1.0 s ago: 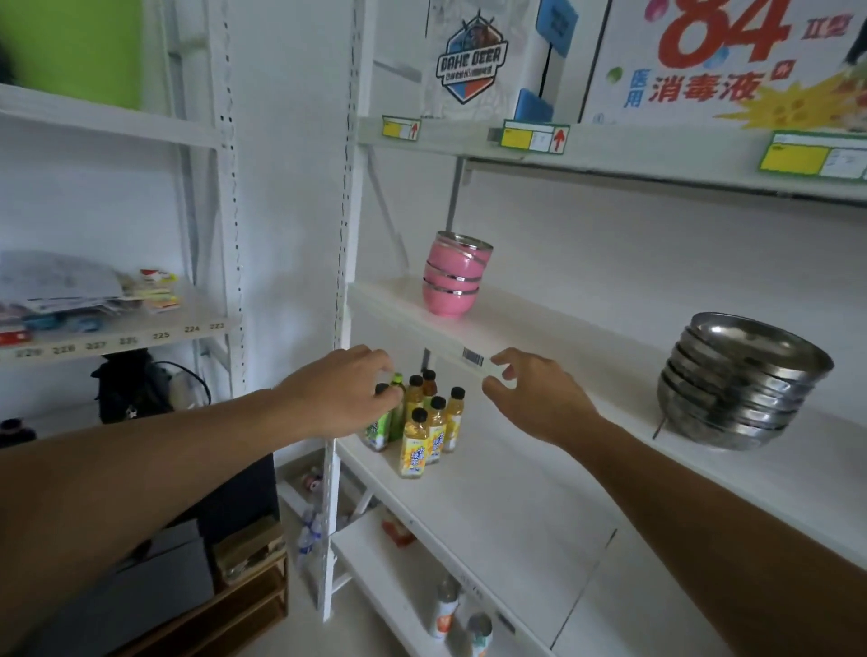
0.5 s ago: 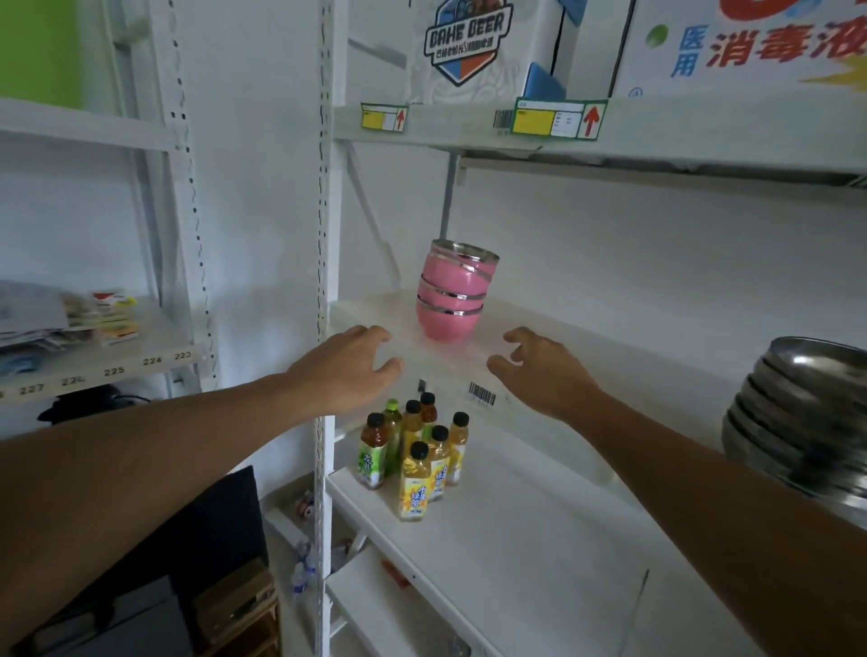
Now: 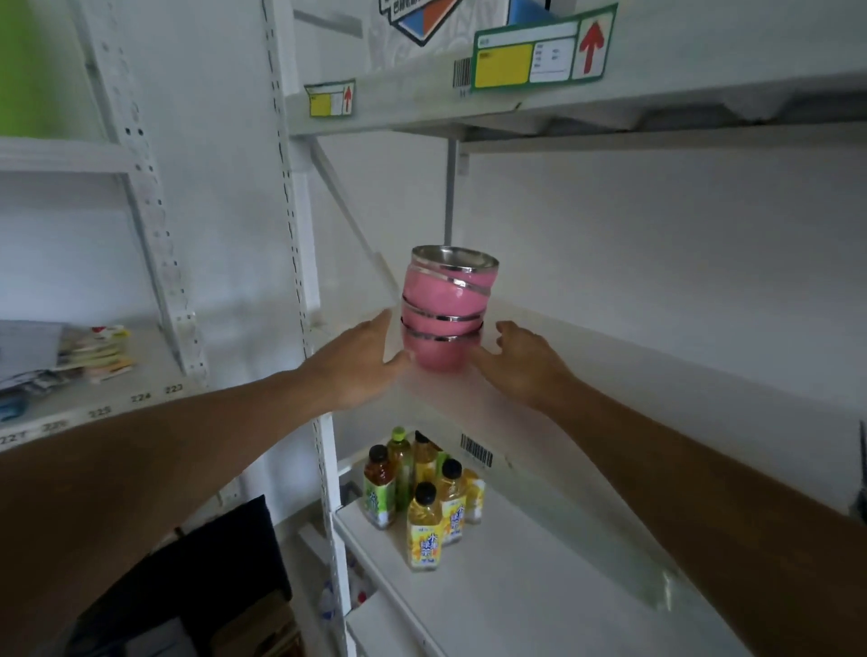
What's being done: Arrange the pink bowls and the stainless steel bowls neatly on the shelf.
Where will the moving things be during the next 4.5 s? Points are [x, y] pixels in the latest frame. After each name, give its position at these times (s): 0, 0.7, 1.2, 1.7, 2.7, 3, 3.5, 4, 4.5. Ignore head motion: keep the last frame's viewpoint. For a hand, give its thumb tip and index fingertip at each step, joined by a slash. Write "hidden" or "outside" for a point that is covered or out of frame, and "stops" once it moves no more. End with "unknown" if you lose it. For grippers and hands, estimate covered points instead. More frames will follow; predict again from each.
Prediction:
stack of pink bowls: [447, 307] [453, 283] [462, 279] [496, 270] stops
left hand: [414, 348]/[386, 306] [421, 312]/[432, 304] [428, 306]/[434, 303] [459, 311]/[466, 309] [429, 344]/[420, 314] [401, 400]/[401, 360] [458, 541]/[449, 449] outside outside
right hand: [461, 337]/[498, 321] [461, 309]/[468, 318] [476, 306]/[473, 312] [499, 295]/[505, 300] [491, 353]/[511, 340] [501, 414]/[526, 382] [622, 617]/[635, 522] unknown

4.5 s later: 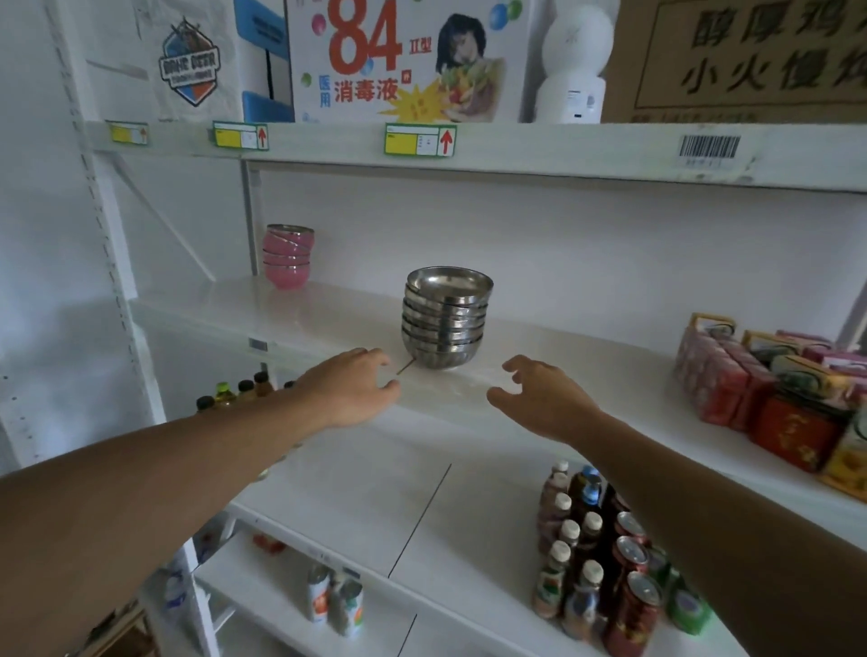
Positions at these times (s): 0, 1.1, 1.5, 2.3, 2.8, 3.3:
stack of stainless steel bowls: [446, 317] [431, 307] [354, 293] [302, 275] [315, 275] [315, 279]
left hand: [398, 381]/[386, 358] [418, 350]/[411, 330] [344, 337]/[333, 316] [285, 308]/[284, 292] [300, 307]/[299, 290] [284, 294]/[291, 280]
right hand: [488, 390]/[505, 364] [439, 354]/[451, 330] [363, 340]/[380, 312] [300, 311]/[325, 294] [310, 308]/[335, 294] [318, 301]/[342, 289]

